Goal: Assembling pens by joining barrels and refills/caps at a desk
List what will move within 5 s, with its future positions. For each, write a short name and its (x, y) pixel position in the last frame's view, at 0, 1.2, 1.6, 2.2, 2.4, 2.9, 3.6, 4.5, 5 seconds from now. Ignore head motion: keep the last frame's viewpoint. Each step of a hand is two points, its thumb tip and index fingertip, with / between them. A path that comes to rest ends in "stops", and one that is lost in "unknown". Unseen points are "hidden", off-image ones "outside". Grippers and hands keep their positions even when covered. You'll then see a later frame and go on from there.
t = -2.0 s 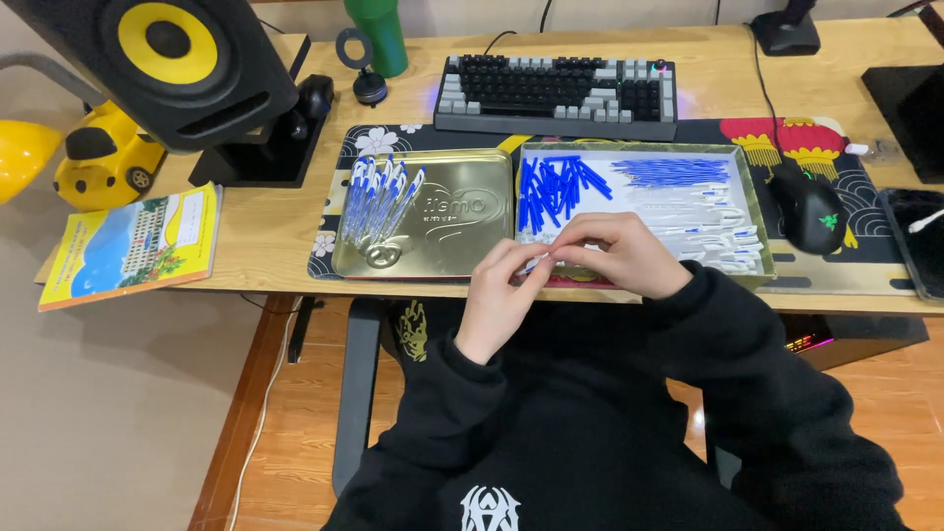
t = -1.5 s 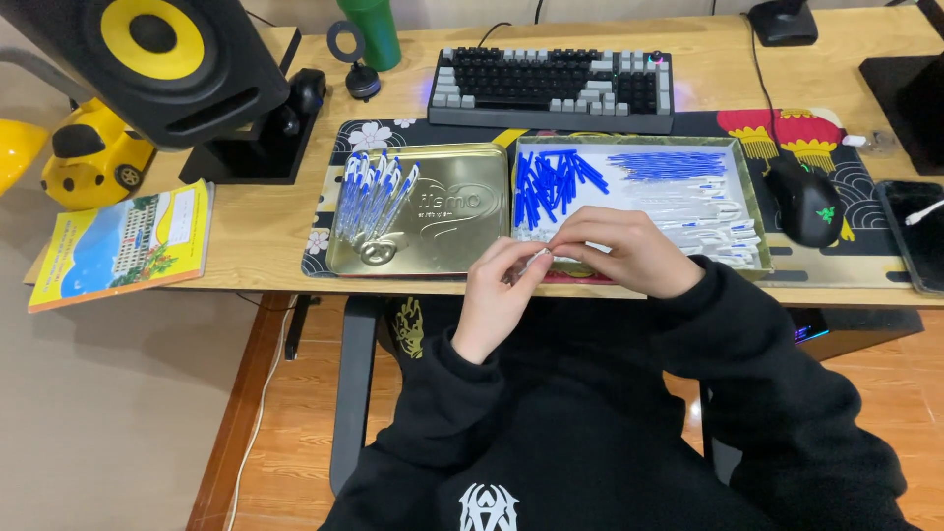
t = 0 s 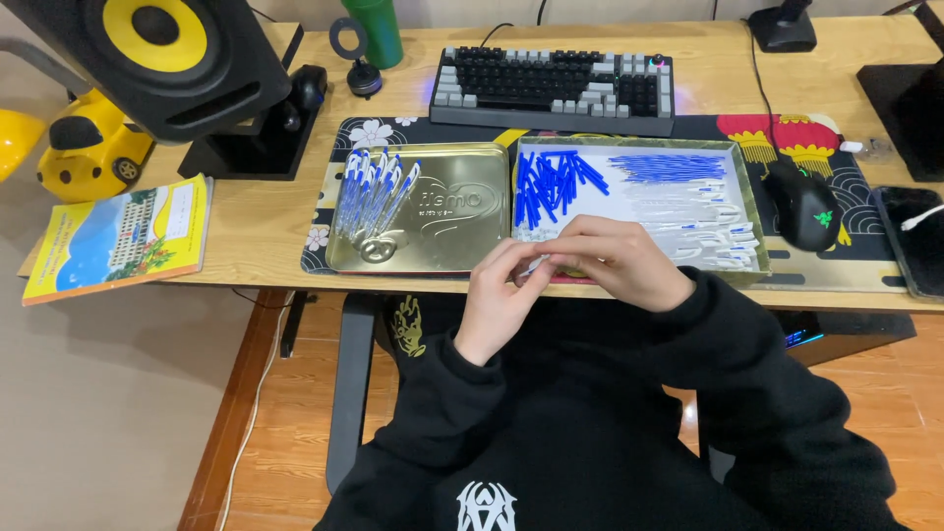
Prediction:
clear pen barrel with white clip: (529, 267) (526, 260) (516, 264) (524, 270) (526, 269) (511, 262) stops
thin blue ink refill: hidden (664, 158) (630, 208) (599, 221) (595, 220) (548, 228) hidden hidden hidden
left hand: (551, 263)/(551, 247) (545, 258)/(549, 245) (539, 255)/(544, 243) (549, 263)/(554, 249) (549, 263)/(557, 250) (528, 249)/(533, 236) (524, 248)/(531, 232) (524, 249)/(531, 233) (528, 250)/(538, 236)
right hand: (550, 257)/(536, 254) (665, 159)/(673, 152) (630, 190)/(613, 177) (575, 240)/(568, 232) (573, 238)/(566, 233) (557, 245)/(545, 221) (555, 241)/(557, 232) (582, 249)/(581, 242) (609, 239)/(611, 233)

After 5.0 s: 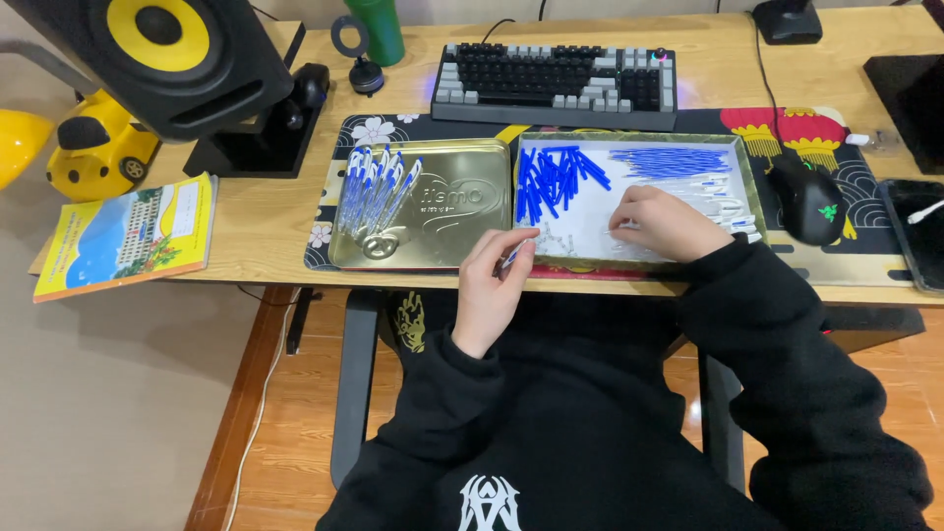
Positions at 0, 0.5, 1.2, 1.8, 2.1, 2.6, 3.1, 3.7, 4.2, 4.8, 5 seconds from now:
clear pen barrel with white clip: (510, 258) (492, 252) (492, 251) (516, 257) (535, 267) (538, 274) (553, 283) (565, 270) (577, 280) (575, 275) (582, 285)
blue pen plunger cap: hidden hidden (568, 157) (569, 236) (579, 247) (578, 255) hidden hidden hidden hidden hidden
left hand: (530, 245)/(539, 231) (510, 235)/(518, 223) (508, 236)/(517, 225) (533, 251)/(542, 237) (557, 264)/(562, 250) (566, 268)/(567, 259) (578, 289)/(580, 287) (553, 279)/(572, 247) (585, 289)/(581, 267) (583, 285)/(570, 270) (600, 293)/(595, 267)
right hand: (612, 234)/(614, 228) (612, 226)/(611, 222) (577, 174)/(568, 172) (563, 234)/(551, 234) (571, 250)/(563, 243) (571, 256)/(559, 252) (563, 275)/(547, 192) (674, 261)/(669, 176) (658, 286)/(658, 200) (677, 256)/(676, 189) (636, 274)/(632, 199)

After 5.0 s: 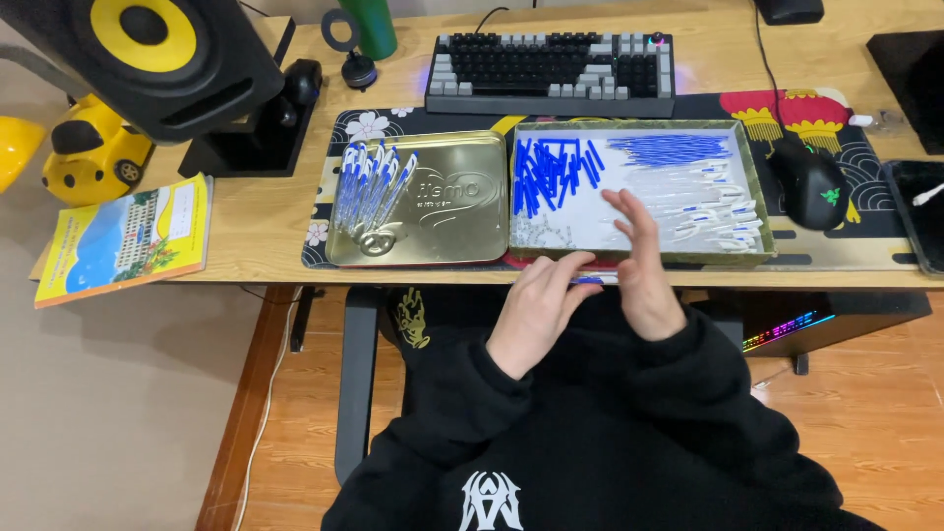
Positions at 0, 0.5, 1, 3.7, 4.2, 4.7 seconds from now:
clear pen barrel with white clip: (581, 279) (576, 250) (555, 259) (408, 204) stops
left hand: (598, 287)/(593, 261) (564, 275)/(578, 232) (543, 268)/(564, 234) unknown
right hand: (634, 267)/(629, 192) (801, 164)/(833, 129) (786, 186)/(804, 152) unknown

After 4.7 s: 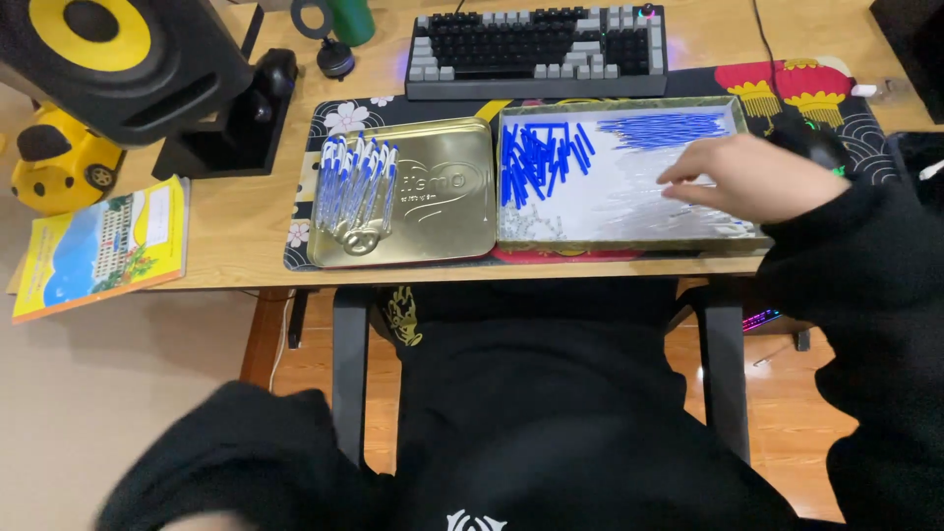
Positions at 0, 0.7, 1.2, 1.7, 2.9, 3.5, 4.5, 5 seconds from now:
clear pen barrel with white clip: hidden (573, 220) (480, 206) (472, 215) (529, 243) (520, 247) (500, 231) (498, 244)
thin blue ink refill: hidden hidden hidden hidden hidden hidden (655, 128) (669, 114)
left hand: (252, 492)/(260, 487) (574, 227)/(575, 201) (485, 219)/(494, 203) (476, 225)/(482, 210) (532, 255)/(533, 241) (529, 252)/(534, 233) (510, 237)/(514, 219) (518, 243)/(512, 228)
right hand: (672, 185)/(657, 172) (594, 220)/(581, 212) (545, 223)/(543, 217) (544, 225)/(545, 216) (576, 228)/(571, 221) (565, 231)/(564, 222) (660, 136)/(658, 132) (659, 106)/(663, 62)

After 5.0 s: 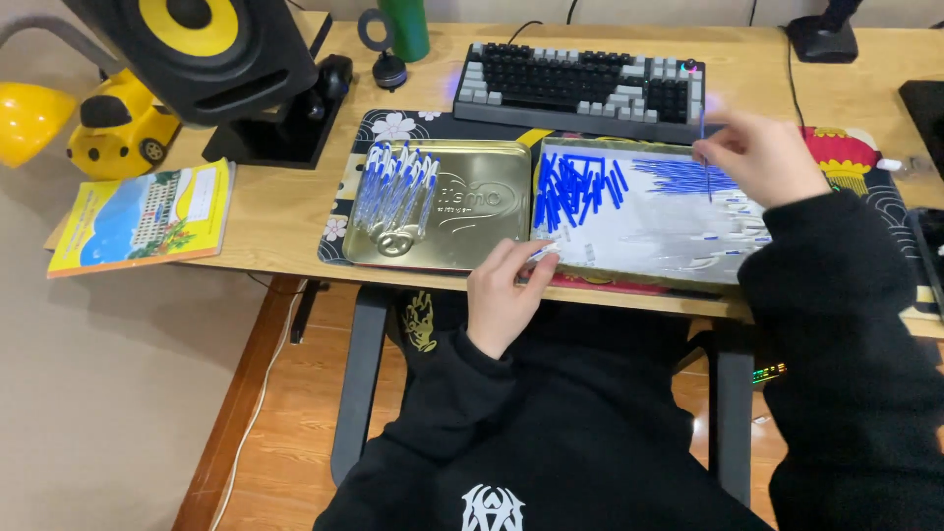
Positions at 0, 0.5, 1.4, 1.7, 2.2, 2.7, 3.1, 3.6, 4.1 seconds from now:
clear pen barrel with white clip: (535, 258) (558, 273) (540, 266) (546, 263) (552, 270) (552, 274) (542, 276) (562, 277) (594, 287)
thin blue ink refill: (706, 159) (650, 244) hidden hidden hidden hidden hidden hidden hidden
blue pen plunger cap: hidden hidden hidden (622, 169) (626, 194) (592, 254) (586, 258) (596, 263) hidden
left hand: (555, 259)/(549, 245) (574, 274)/(587, 251) (558, 262)/(568, 240) (560, 263)/(570, 241) (570, 266)/(577, 248) (572, 270)/(574, 256) (567, 268)/(564, 260) (576, 277)/(580, 263) (590, 292)/(596, 266)
right hand: (698, 150)/(705, 112) (632, 246)/(628, 237) (630, 184)/(622, 182) (623, 177)/(619, 168) (617, 201)/(620, 185) (579, 255)/(588, 243) (575, 263)/(582, 251) (603, 263)/(610, 227) (612, 305)/(607, 201)

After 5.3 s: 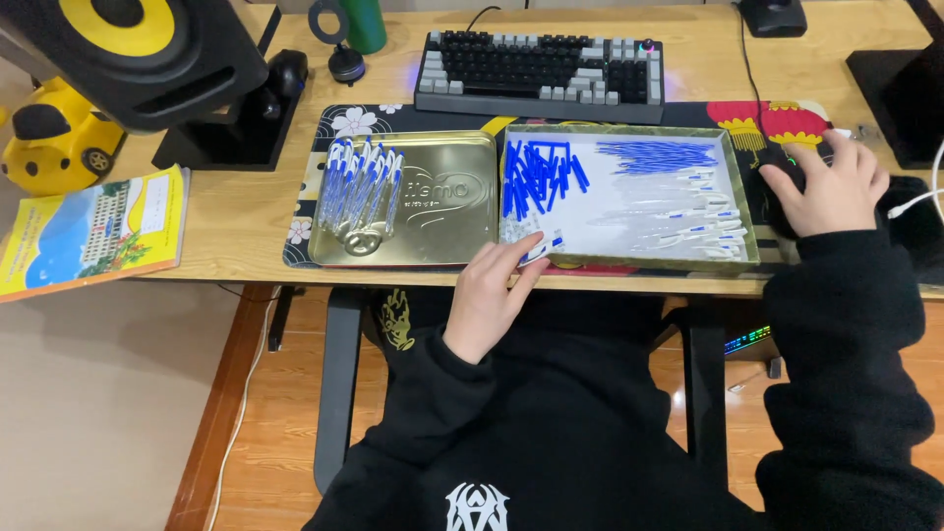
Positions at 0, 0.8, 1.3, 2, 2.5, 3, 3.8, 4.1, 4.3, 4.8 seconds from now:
clear pen barrel with white clip: (534, 252) (544, 277) (386, 187) (387, 178) (379, 176) stops
clear pen barrel with white clip: hidden hidden hidden hidden hidden (676, 213) (490, 208) (494, 222) (493, 223) (505, 232)
left hand: (543, 269)/(538, 240) (564, 288)/(567, 264) (427, 188)/(406, 171) (429, 195)/(402, 180) (425, 194)/(398, 171) (462, 211)/(447, 187) (498, 227)/(488, 192) (502, 230)/(498, 215) (502, 230)/(498, 220) (511, 238)/(508, 228)
right hand: (769, 168)/(788, 149) (570, 279)/(569, 187) (647, 206)/(649, 165) (770, 190)/(787, 164) (769, 191)/(805, 154) (660, 212)/(659, 209) (593, 152)/(590, 167) (575, 160)/(579, 167) (549, 210)/(559, 214) (546, 234)/(555, 231)

